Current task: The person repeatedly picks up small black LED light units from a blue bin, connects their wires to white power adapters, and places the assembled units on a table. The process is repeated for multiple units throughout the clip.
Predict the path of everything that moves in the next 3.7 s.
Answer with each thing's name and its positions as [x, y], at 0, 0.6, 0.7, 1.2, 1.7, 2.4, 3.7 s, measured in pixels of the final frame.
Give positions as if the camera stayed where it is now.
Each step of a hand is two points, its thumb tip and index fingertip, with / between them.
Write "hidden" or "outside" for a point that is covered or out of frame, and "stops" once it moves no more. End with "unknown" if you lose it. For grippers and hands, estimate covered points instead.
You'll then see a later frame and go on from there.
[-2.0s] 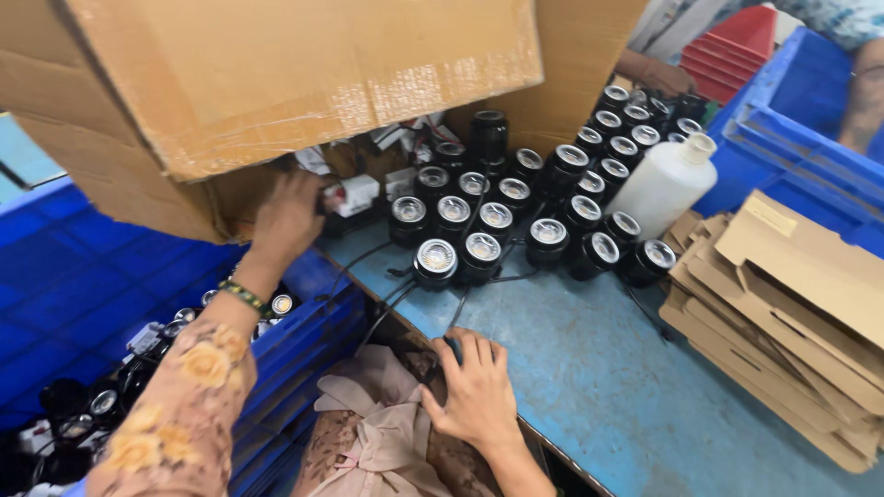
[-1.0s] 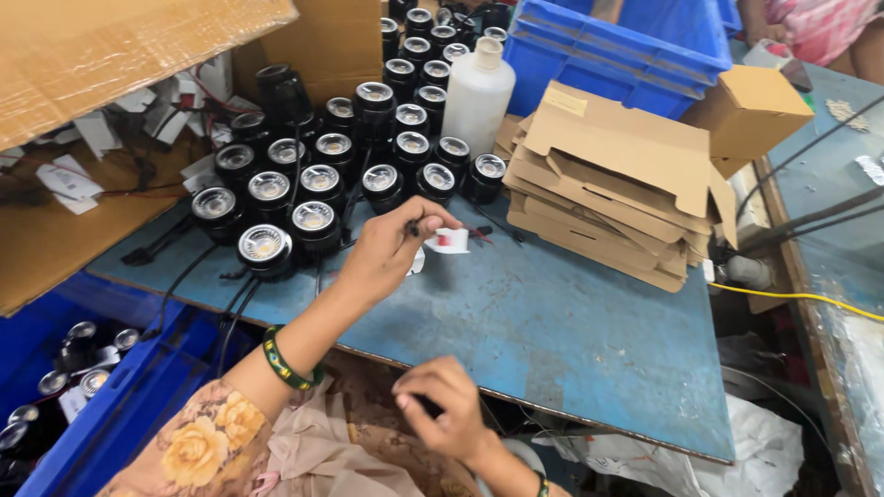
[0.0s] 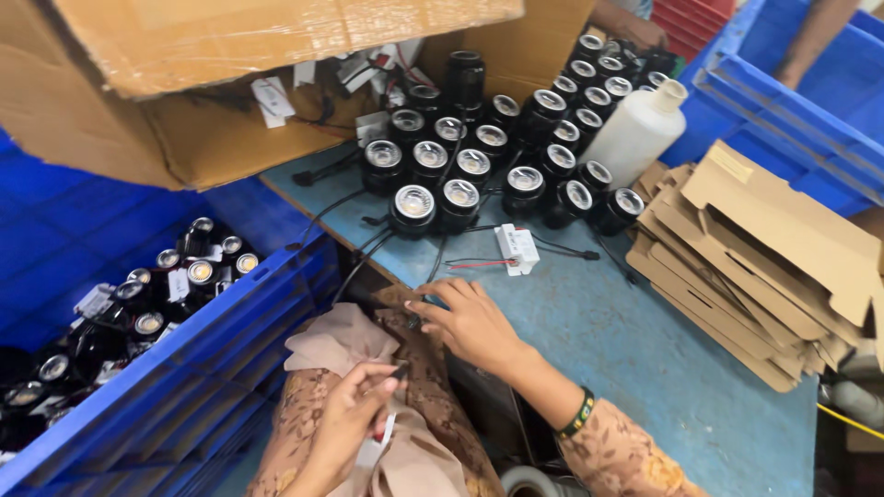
white power adapter with wires: [377, 439] [390, 423] [392, 421] [404, 407] [412, 414] [407, 415] [394, 410]
left hand: [388, 387]/[392, 374] [398, 361]/[404, 354] [400, 360]/[406, 353] [403, 352]/[415, 349] [406, 354]/[420, 351] [411, 356]/[423, 353] [417, 354]/[424, 347]
right hand: [429, 332]/[415, 309] [434, 323]/[427, 314] [434, 323]/[429, 317] [437, 325]/[432, 316] [441, 321]/[434, 314] [446, 324]/[434, 320] [446, 307]/[443, 284]

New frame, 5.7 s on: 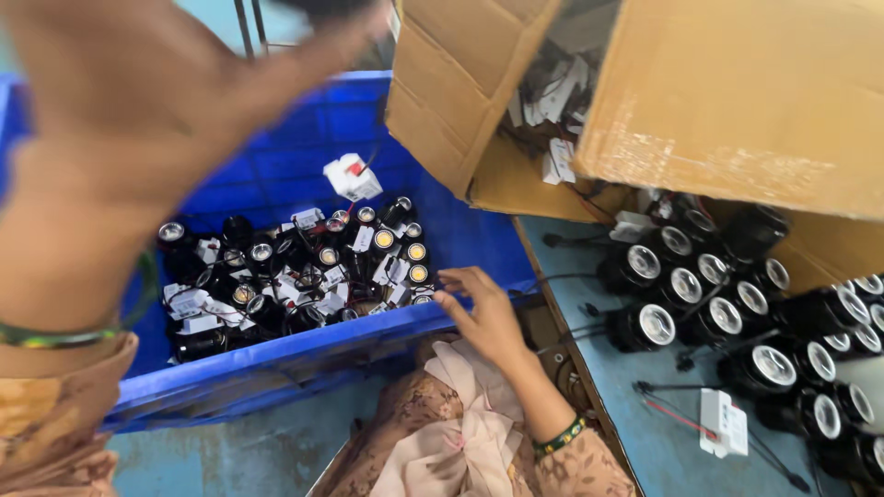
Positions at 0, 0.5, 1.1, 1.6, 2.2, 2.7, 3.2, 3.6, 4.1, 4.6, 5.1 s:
white power adapter with wires: [722, 422] [722, 422] [722, 422] [722, 422] [722, 422] [722, 422] [722, 422] [722, 422] [646, 485] [468, 475] [431, 454]
black LED light unit: [329, 8] [389, 178] [384, 268] hidden hidden hidden hidden hidden hidden hidden hidden
left hand: [320, 113]/[263, 3] [396, 205]/[383, 159] [390, 297]/[398, 258] [374, 300]/[400, 286] [375, 309]/[399, 298] [407, 297]/[426, 276] [471, 320]/[478, 293] [556, 442]/[565, 419] [486, 428]/[504, 428] [468, 386]/[489, 396] [457, 391]/[473, 380]
right hand: [440, 295]/[446, 273] [461, 278]/[463, 277] [463, 280]/[463, 279] [464, 282]/[464, 282] [462, 285]/[464, 284] [436, 300]/[450, 281] [485, 453]/[489, 422] [697, 445]/[731, 426] outside/[663, 471] outside/[479, 459] [598, 359]/[652, 329]

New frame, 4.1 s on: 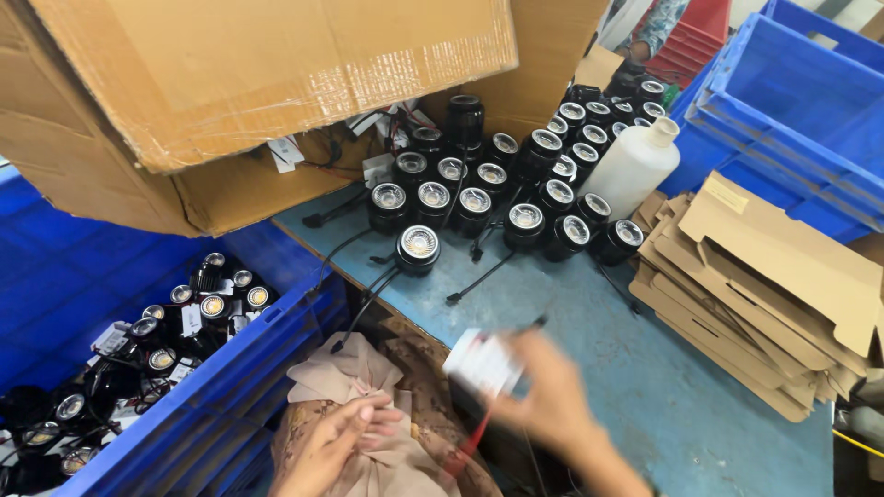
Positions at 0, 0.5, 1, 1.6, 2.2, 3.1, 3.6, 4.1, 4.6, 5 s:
white power adapter with wires: [483, 364] [350, 462] [322, 468] hidden hidden hidden hidden hidden hidden hidden
black LED light unit: [417, 250] [417, 250] [417, 250] [524, 288] [611, 309] stops
left hand: [368, 409]/[392, 395] [330, 386]/[362, 379] [322, 397]/[339, 376] [364, 453]/[379, 410] [390, 467]/[400, 445] [444, 411]/[440, 390] [471, 395]/[471, 373] [480, 399]/[480, 379] [480, 402]/[482, 383] [482, 402]/[485, 384]
right hand: [488, 391]/[500, 343] [372, 481]/[343, 444] [409, 291]/[429, 241] [514, 311]/[529, 254] [551, 331]/[569, 280] [505, 372]/[509, 355] [499, 383]/[496, 382] [501, 384]/[497, 388] [499, 386]/[492, 386] [502, 390]/[494, 380]

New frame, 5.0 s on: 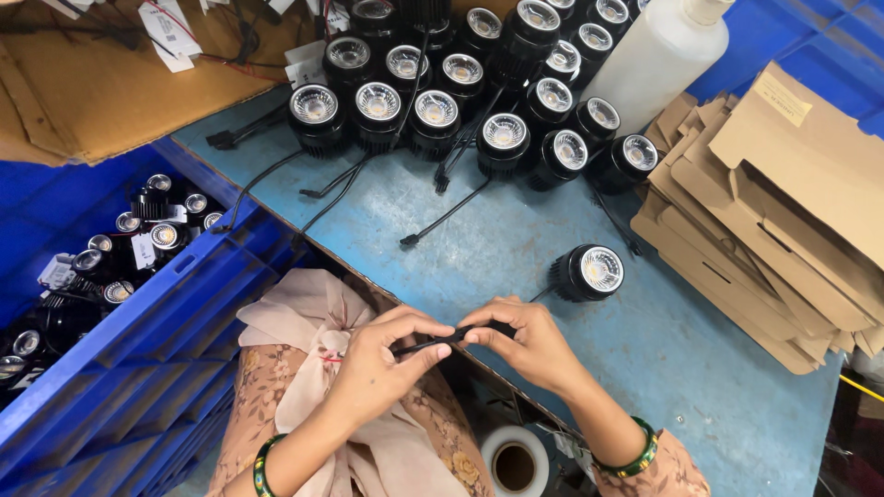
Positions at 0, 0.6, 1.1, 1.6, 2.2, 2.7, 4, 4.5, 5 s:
white power adapter with wires: hidden hidden hidden hidden [416, 358] hidden [294, 333] [274, 328] [108, 300]
black LED light unit: [587, 273] [587, 273] [587, 273] [587, 273] [571, 277] outside outside outside [42, 392]
left hand: [444, 354]/[448, 333] [448, 338]/[430, 324] [448, 332]/[431, 322] [436, 353]/[428, 340] [398, 367]/[401, 347] [360, 448]/[292, 320] unknown
right hand: [469, 337]/[461, 326] [472, 341]/[469, 337] [469, 335]/[465, 330] [505, 300]/[512, 292] [543, 286]/[584, 253] [304, 424]/[333, 306] [294, 371]/[287, 322] [252, 300]/[254, 301] [94, 262]/[91, 250]

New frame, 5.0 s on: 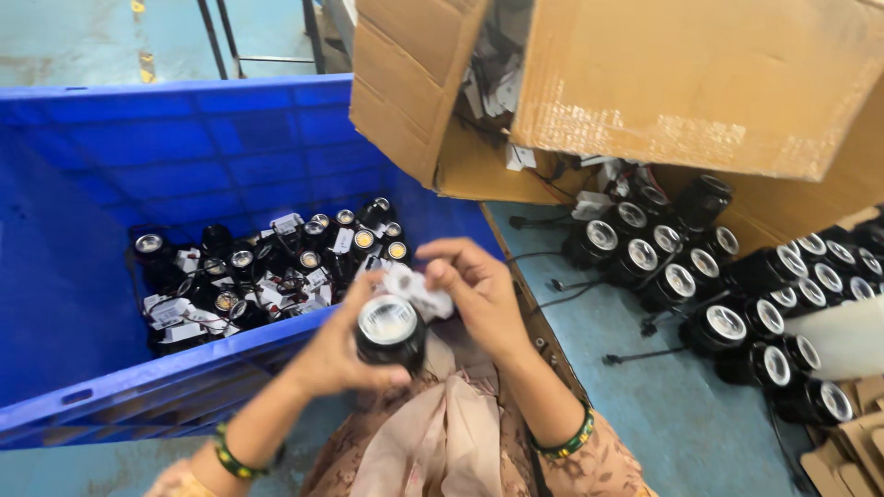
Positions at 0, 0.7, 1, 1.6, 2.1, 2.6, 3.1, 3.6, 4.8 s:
black LED light unit: [389, 331] [322, 241] [362, 272] [378, 280] [374, 280] [386, 308] hidden hidden hidden
left hand: [403, 384]/[401, 288] [331, 269]/[322, 220] [362, 294]/[371, 249] [378, 298]/[383, 262] [377, 295]/[386, 260] [394, 295]/[400, 284] [376, 300]/[396, 272] [392, 278]/[411, 247] [462, 234]/[488, 223]
right hand: [436, 266]/[429, 256] [419, 266]/[427, 263] [424, 274]/[432, 270] [430, 284]/[433, 275] [428, 283]/[431, 274] [424, 281]/[428, 273] [415, 279]/[423, 278] [396, 340]/[411, 301] [487, 372]/[470, 367]

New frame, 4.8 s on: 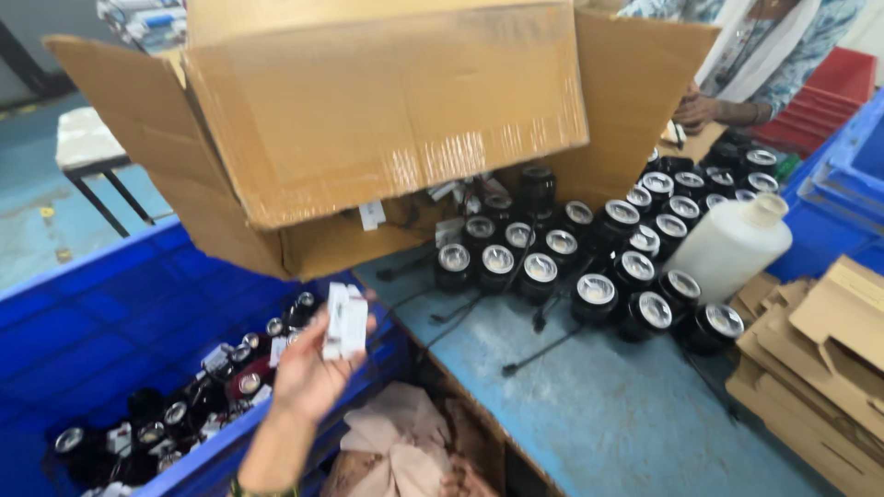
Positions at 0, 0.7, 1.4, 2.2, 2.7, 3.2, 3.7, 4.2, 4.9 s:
white power adapter with wires: [345, 320] outside [318, 412] hidden hidden hidden hidden outside outside
black LED light unit: [677, 290] [677, 290] [677, 290] [677, 290] [676, 373] [669, 363] [743, 279] [829, 459] [725, 474]
left hand: [323, 309]/[351, 287] [378, 474]/[399, 435] [262, 366]/[259, 348] [423, 484]/[431, 462] [440, 496]/[455, 480] outside/[457, 479] [422, 495]/[433, 479] outside/[438, 496] outside
right hand: [440, 425]/[430, 426] [423, 493]/[422, 489] [674, 391]/[688, 377] [683, 425]/[692, 424] [622, 482]/[633, 476] [644, 389]/[669, 321] [709, 288]/[737, 243] [781, 445]/[847, 396] outside

